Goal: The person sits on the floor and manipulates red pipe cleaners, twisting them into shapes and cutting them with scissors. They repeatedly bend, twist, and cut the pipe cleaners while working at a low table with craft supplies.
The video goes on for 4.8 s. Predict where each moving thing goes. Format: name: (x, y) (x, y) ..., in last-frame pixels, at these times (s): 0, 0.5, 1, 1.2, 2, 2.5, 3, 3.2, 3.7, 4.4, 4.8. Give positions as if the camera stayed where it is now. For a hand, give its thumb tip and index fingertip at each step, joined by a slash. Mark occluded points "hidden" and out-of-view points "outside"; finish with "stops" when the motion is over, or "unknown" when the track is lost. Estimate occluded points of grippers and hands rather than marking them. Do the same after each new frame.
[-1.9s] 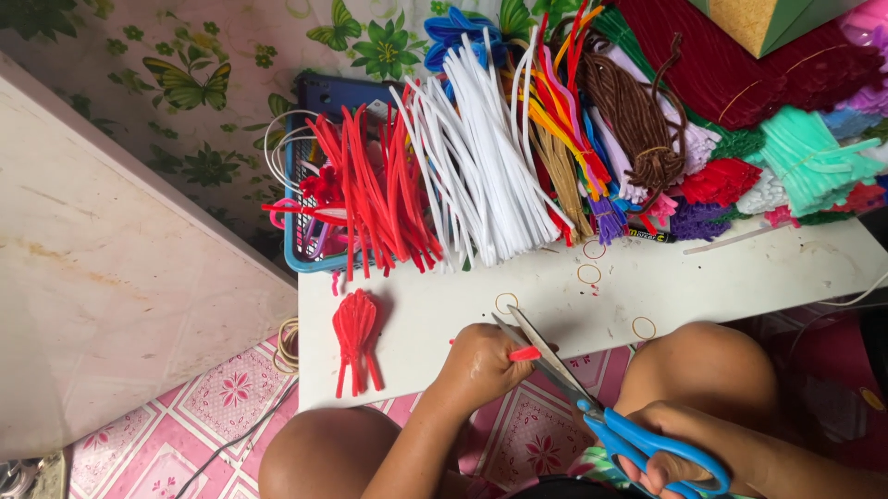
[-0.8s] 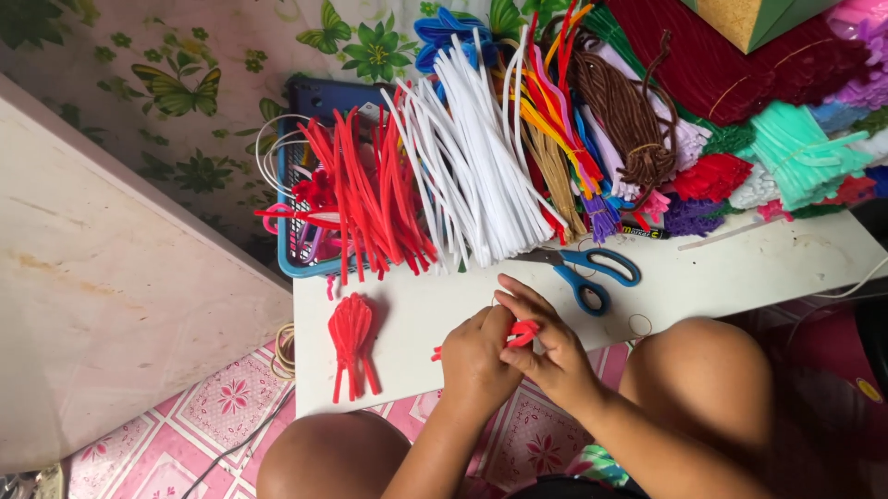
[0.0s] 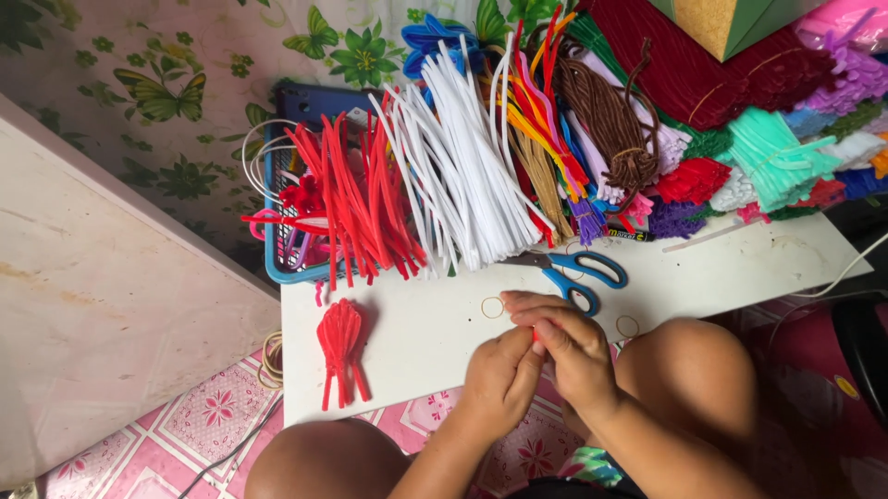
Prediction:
bunch of short red pipe cleaners: (536, 335) (535, 335) (531, 333) (518, 331) (466, 310) (458, 325) stops
short red pipe cleaner: hidden hidden hidden hidden hidden (470, 306) (477, 304) (479, 309) (471, 311) (494, 287) (490, 300)
left hand: (540, 346)/(541, 357) (533, 344)/(539, 372) (546, 343)/(555, 356) (543, 343)/(550, 364) (433, 338)/(431, 323) (440, 315)/(440, 309) (442, 305)/(444, 306) (442, 306)/(445, 309) (419, 305)/(433, 306) (501, 317)/(491, 320) (509, 323)/(496, 329)
right hand: (542, 321)/(517, 323) (543, 327)/(509, 322) (562, 303)/(548, 312) (568, 308)/(553, 318) (506, 328)/(505, 322) (500, 304)/(493, 300) (520, 315)/(509, 322) (526, 319)/(510, 322) (535, 322)/(519, 325) (511, 312)/(509, 311) (509, 327)/(505, 326)

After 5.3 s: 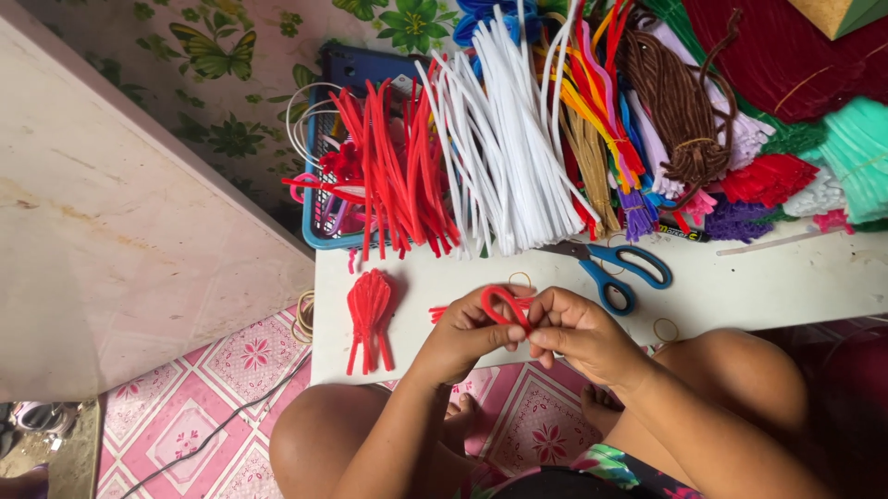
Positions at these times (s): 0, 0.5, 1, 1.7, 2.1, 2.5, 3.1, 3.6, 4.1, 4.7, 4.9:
short red pipe cleaner: (502, 305) (490, 320) (501, 334) (445, 273) (468, 262) stops
short red pipe cleaner: hidden hidden hidden hidden (501, 295) (500, 299) (510, 266) (508, 287) (492, 303) (494, 317) (497, 323)
left hand: (530, 329)/(527, 307) (526, 345)/(523, 327) (483, 321)/(491, 315) (442, 291)/(432, 262) (466, 293)/(475, 291) (444, 287)/(467, 283) (496, 297)/(495, 295) (529, 312)/(516, 314) (525, 314)/(517, 313) (502, 321)/(504, 304) (484, 312)/(486, 303)
right hand: (530, 336)/(527, 324) (530, 340)/(530, 357) (528, 343)/(536, 364) (530, 303)/(529, 300) (542, 298)/(534, 299) (558, 310)/(547, 310) (541, 296)/(536, 287) (528, 313)/(524, 309) (525, 322)/(524, 314) (534, 329)/(533, 346) (531, 333)/(532, 348)

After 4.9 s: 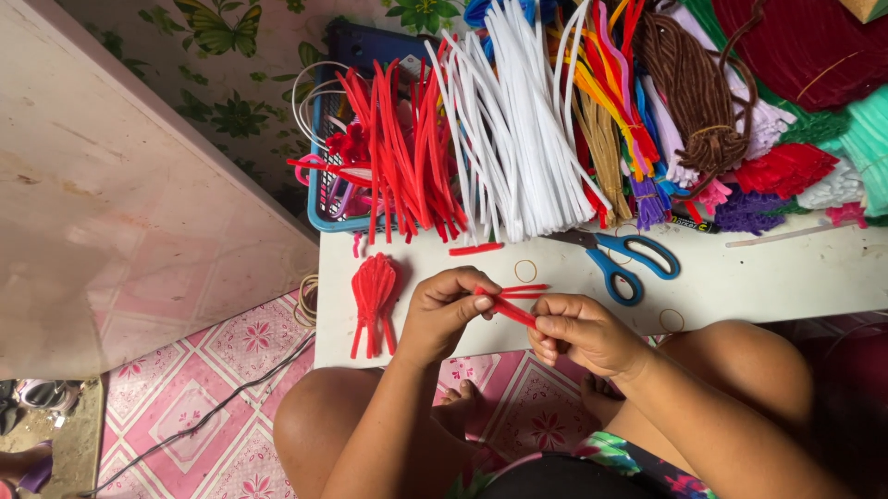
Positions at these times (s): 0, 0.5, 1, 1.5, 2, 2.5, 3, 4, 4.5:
short red pipe cleaner: (511, 310) (512, 260) (505, 264) stops
short red pipe cleaner: hidden hidden hidden (536, 301) (539, 289) (534, 265) (522, 275) (507, 289) (510, 304)
left hand: (492, 300)/(493, 291) (464, 309)/(463, 295) (463, 304)/(463, 296) (479, 308)/(488, 311) (486, 327)/(488, 322) (487, 315)/(494, 304) (525, 297)/(519, 303) (531, 306)/(529, 308) (473, 287)/(481, 275)
right hand: (538, 323)/(539, 338) (538, 270)/(536, 270) (532, 298)/(529, 295) (582, 288)/(569, 289) (592, 262)/(581, 260) (592, 265)/(587, 263) (537, 297)/(534, 295) (551, 314)/(547, 325) (547, 319)/(551, 333)

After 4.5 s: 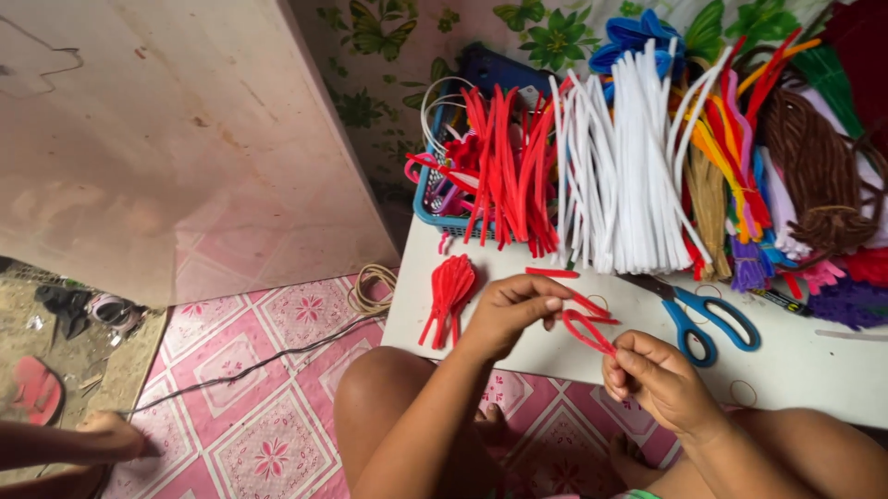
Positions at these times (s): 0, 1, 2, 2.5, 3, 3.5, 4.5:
short red pipe cleaner: (587, 331) (581, 302) stops
short red pipe cleaner: (599, 320) (599, 320) (568, 323) (603, 290) (616, 307) (594, 314) (600, 337)
left hand: (559, 304)/(569, 294) (525, 314)/(521, 296) (520, 305)/(519, 300) (561, 326)/(560, 326) (597, 334)/(587, 336) (597, 333)/(593, 332) (588, 358)/(595, 340)
right hand: (620, 354)/(620, 370) (605, 309)/(605, 309) (628, 345)/(614, 346) (632, 317)/(621, 307) (602, 335)/(598, 334) (594, 346)/(595, 341) (607, 370)/(609, 380)

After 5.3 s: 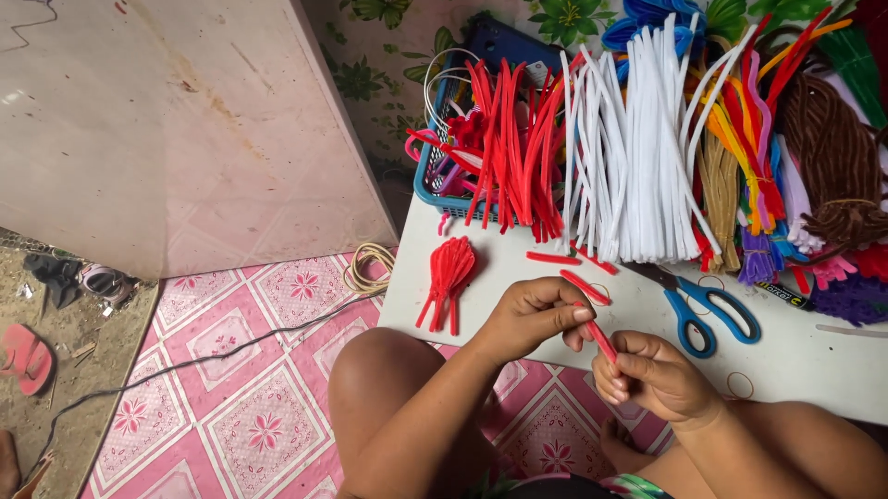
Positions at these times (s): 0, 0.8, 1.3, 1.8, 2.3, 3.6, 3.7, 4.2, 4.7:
short red pipe cleaner: (598, 337) (584, 294) (581, 292) (578, 288) (578, 288) (578, 288) (578, 288) (578, 288) (572, 284)
pile of long red pipe cleaners: (513, 150) (513, 150) (513, 150) (515, 101) (518, 99) (516, 129) stops
small coin: hidden hidden hidden hidden hidden (173, 481) (144, 472) (198, 436) (198, 436)
left hand: (587, 314)/(588, 319) (475, 191)/(476, 200) (490, 171)/(490, 177) (475, 192)/(481, 185) (459, 196)/(459, 203) (180, 488)/outside (139, 490)/(161, 498) (344, 306)/(328, 320) (492, 245)/(496, 236)
right hand: (615, 361)/(620, 376) (612, 327)/(607, 305) (541, 238)/(522, 235) (494, 194)/(496, 202) (495, 195)/(508, 207) (598, 386)/(584, 372) (595, 397)/(581, 379) (611, 333)/(611, 337) (591, 298)/(594, 289)

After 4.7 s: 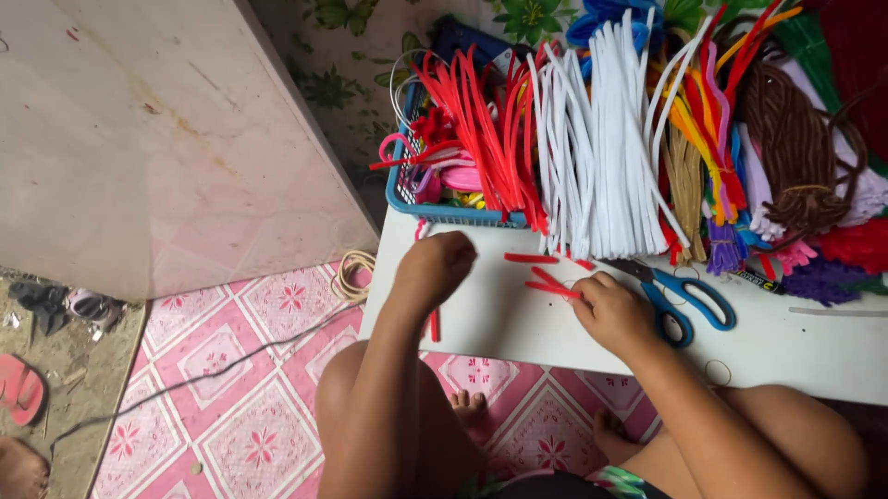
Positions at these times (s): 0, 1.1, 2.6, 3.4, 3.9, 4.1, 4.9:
long red pipe cleaner: hidden (445, 267) (583, 173) (513, 255) (512, 287) (507, 305) (572, 344)
left hand: (469, 258)/(473, 248) (469, 378)/(468, 381) (516, 285)/(515, 281) (565, 301)/(561, 299) (535, 315)/(541, 298) (479, 290)/(484, 279) (563, 334)/(563, 330)
right hand: (572, 302)/(575, 293) (486, 335)/(447, 320) (643, 262)/(634, 256) (569, 311)/(560, 315) (570, 333)/(573, 351) (566, 342)/(574, 358) (561, 337)/(546, 331)

